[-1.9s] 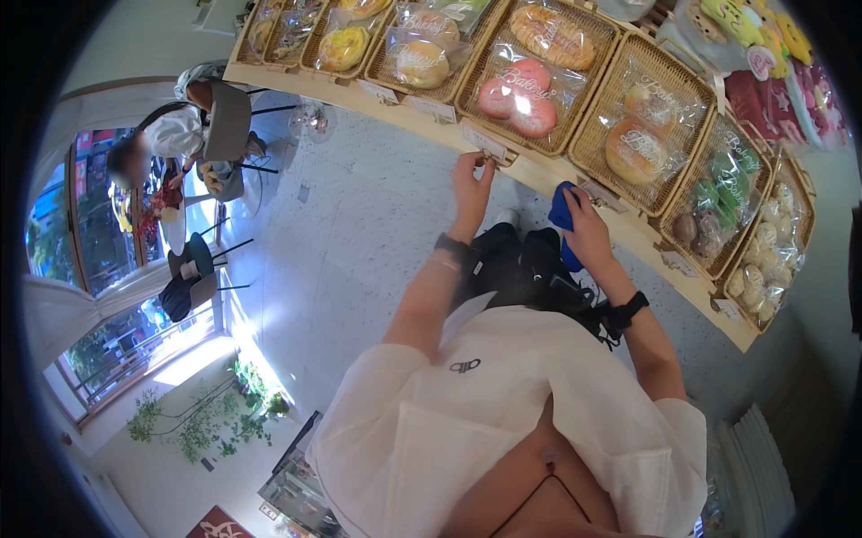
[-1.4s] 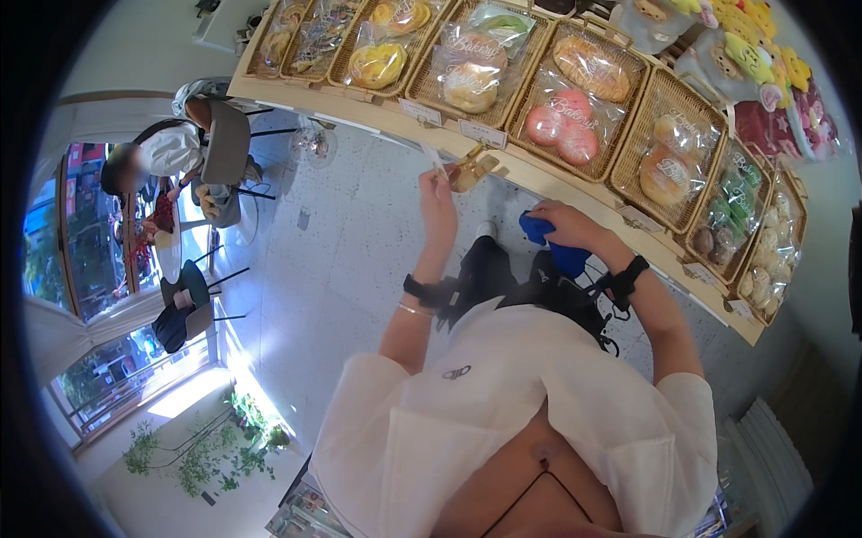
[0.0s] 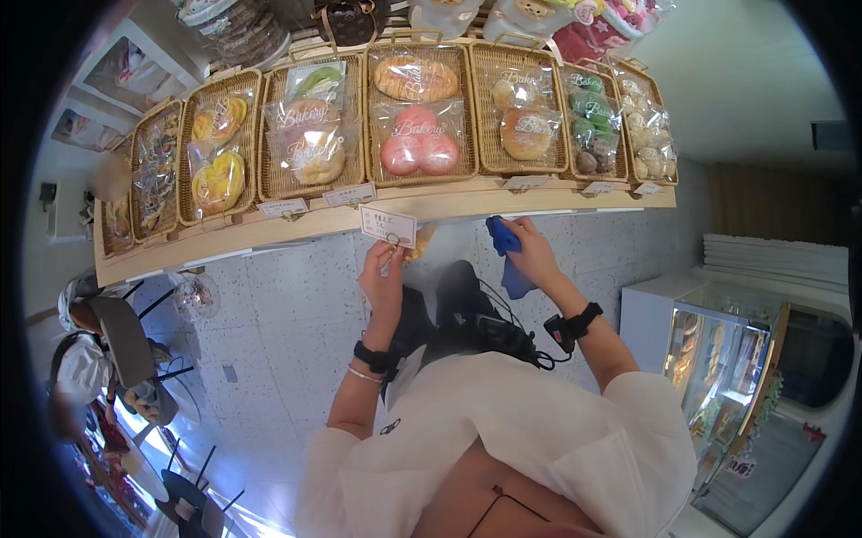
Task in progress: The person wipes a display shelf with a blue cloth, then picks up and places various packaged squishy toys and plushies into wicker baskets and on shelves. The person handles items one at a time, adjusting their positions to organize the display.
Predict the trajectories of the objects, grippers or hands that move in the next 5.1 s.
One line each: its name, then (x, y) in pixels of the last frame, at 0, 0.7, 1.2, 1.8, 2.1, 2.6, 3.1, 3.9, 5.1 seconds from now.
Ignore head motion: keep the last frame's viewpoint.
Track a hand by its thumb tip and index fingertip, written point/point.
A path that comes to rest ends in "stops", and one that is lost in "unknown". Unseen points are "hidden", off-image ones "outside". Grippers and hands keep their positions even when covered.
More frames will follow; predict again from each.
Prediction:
blue cloth: (509, 256) (364, 224) (514, 256) (539, 246) (539, 246) (539, 247) (539, 246) (489, 243) (294, 263)
price card in gold holder: (389, 227) (363, 222) (420, 209) (426, 208) (420, 207) (427, 197) (421, 184) stops
price card in gold holder: (349, 195) (349, 195) (349, 195) (349, 195) (349, 195) (349, 195) (349, 195) (344, 189) (175, 328)
left hand: (397, 249)/(390, 244) (350, 264)/(343, 260) (410, 240)/(402, 236) (405, 227)/(388, 223) (397, 231)/(390, 231) (405, 210)/(400, 217) (410, 196)/(405, 203) (354, 209)/(336, 207) (198, 321)/(203, 302)
right hand: (509, 250)/(503, 220) (378, 241)/(365, 222) (526, 263)/(507, 249) (546, 248)/(529, 232) unknown

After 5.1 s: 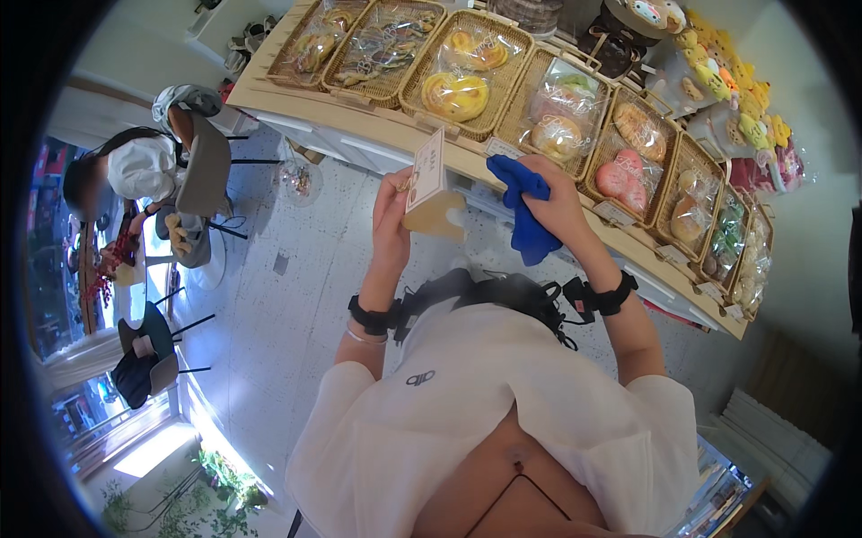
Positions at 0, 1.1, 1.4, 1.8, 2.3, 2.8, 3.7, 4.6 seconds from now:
blue cloth: (525, 208) (537, 258) (516, 264) (549, 275) (578, 248) (618, 266) (608, 307) (606, 315)
price card in gold holder: (427, 172) (464, 176) (518, 204) (503, 190) (472, 149) (507, 168) (549, 202) (545, 180)
left hand: (400, 190)/(415, 179) (427, 178)/(447, 153) (468, 190)/(488, 174) (457, 185)/(476, 168) (435, 159)/(452, 152) (503, 196)/(509, 201) (532, 218)/(534, 213) (532, 197)/(532, 193)
right hand: (522, 195)/(511, 167) (541, 256)/(511, 220) (529, 254)/(496, 221) (564, 279)/(533, 245) (589, 251)/(569, 219) (624, 259)/(623, 231) (615, 302)/(613, 275) (612, 310)/(610, 285)

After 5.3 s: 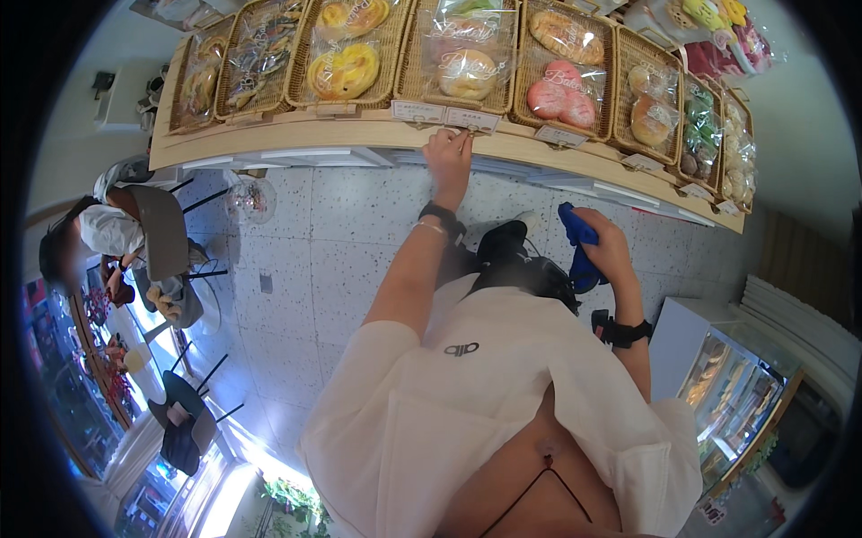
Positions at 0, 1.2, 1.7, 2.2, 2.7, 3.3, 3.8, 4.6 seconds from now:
blue cloth: (580, 246) (580, 240) (540, 220) (550, 223) (485, 204) (483, 206) (505, 180) (423, 163)
price card in gold holder: (419, 112) (419, 112) (419, 112) (412, 126) (435, 168) (376, 178) (392, 160) (320, 233)
left hand: (471, 140)/(467, 133) (471, 145)/(468, 134) (430, 137)/(413, 128) (412, 146)/(405, 141) (426, 183)/(421, 176) (378, 164)/(378, 160) (401, 155)/(397, 140) (320, 223)/(323, 225)
right hand: (588, 239)/(576, 212) (587, 234)/(577, 207) (542, 217)/(528, 194) (555, 217)/(543, 193) (499, 204)/(469, 178) (491, 201)/(459, 183) (481, 177)/(470, 167) (433, 168)/(413, 144)

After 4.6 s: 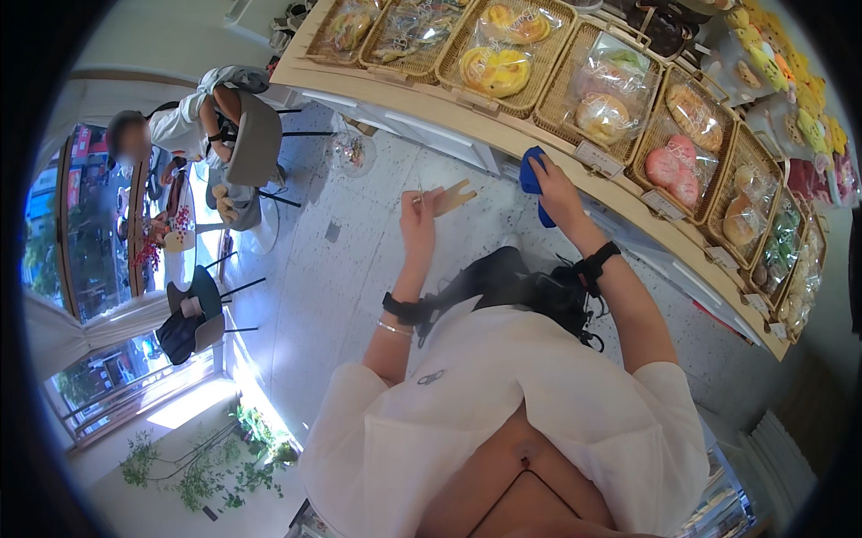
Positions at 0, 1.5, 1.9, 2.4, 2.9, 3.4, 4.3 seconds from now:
blue cloth: (536, 182) (619, 307) (622, 311) (627, 315) (631, 320) (630, 317) (545, 196)
price card in gold holder: (426, 202) (553, 143) (548, 140) (559, 138) stops
left hand: (427, 194)/(428, 197) (554, 157)/(549, 157) (552, 155)/(547, 158) (582, 177)/(574, 159) (612, 173)/(607, 165) (615, 175)/(611, 164) (461, 208)/(463, 202)
right hand: (543, 190)/(534, 160) (624, 318)/(621, 295) (625, 322)/(625, 300) (628, 327)/(630, 304) (630, 328)/(634, 307) (630, 322)/(631, 301) (564, 207)/(544, 173)

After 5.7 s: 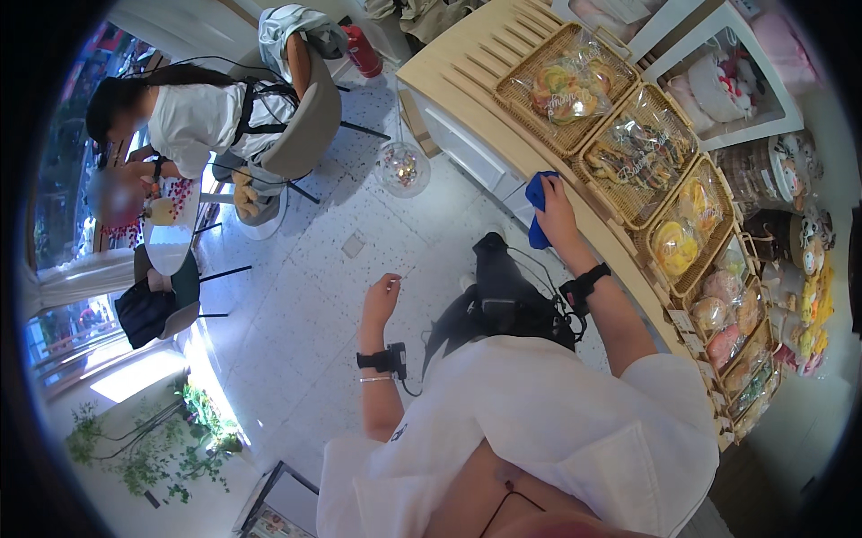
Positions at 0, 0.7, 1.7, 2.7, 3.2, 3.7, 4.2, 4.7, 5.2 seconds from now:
blue cloth: (540, 204) (397, 30) (439, 63) (574, 295) (610, 343) (547, 220) (439, 68) (442, 68) (440, 56)
left hand: (398, 282)/(398, 278) (373, 124)/(375, 120) (333, 157)/(337, 154) (349, 219)/(352, 217) (448, 216)/(454, 213) (530, 207)/(531, 201) (429, 58)/(427, 64) (434, 52)/(424, 39) (541, 79)/(546, 66)
right hand: (540, 206)/(544, 178) (391, 19)/(384, 4) (431, 64)/(430, 59) (576, 283)/(574, 266) (616, 346)/(630, 321) (557, 221)/(563, 188) (605, 213)/(604, 200) (606, 167)/(620, 151) (603, 114)/(609, 107)

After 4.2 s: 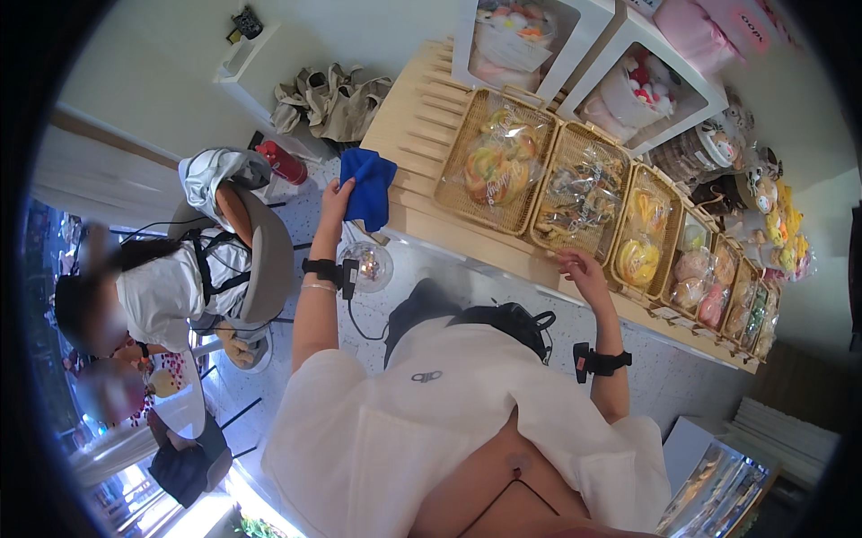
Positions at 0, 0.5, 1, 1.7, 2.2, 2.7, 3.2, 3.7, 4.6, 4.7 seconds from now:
bagged yellow-green pastry: (496, 175) (496, 175) (491, 177) (512, 163) (508, 85) (546, 97) (508, 124) (493, 190) (494, 198) (495, 197)
left hand: (353, 179)/(354, 184) (354, 167)/(339, 156) (463, 160)/(463, 143) (498, 172)/(502, 157) (487, 116)/(491, 100) (481, 104)/(489, 84) (469, 69)/(492, 77) (459, 152)/(473, 154) (501, 135)/(486, 140) (504, 133)/(491, 140)
right hand: (565, 265)/(560, 252) (552, 223)/(559, 201) (531, 171)/(535, 161) (545, 127)/(541, 125) (602, 114)/(568, 94) (613, 83)/(584, 74) (560, 99)/(540, 95) (529, 186)/(515, 184) (518, 190)/(506, 185) (518, 190)/(506, 184)

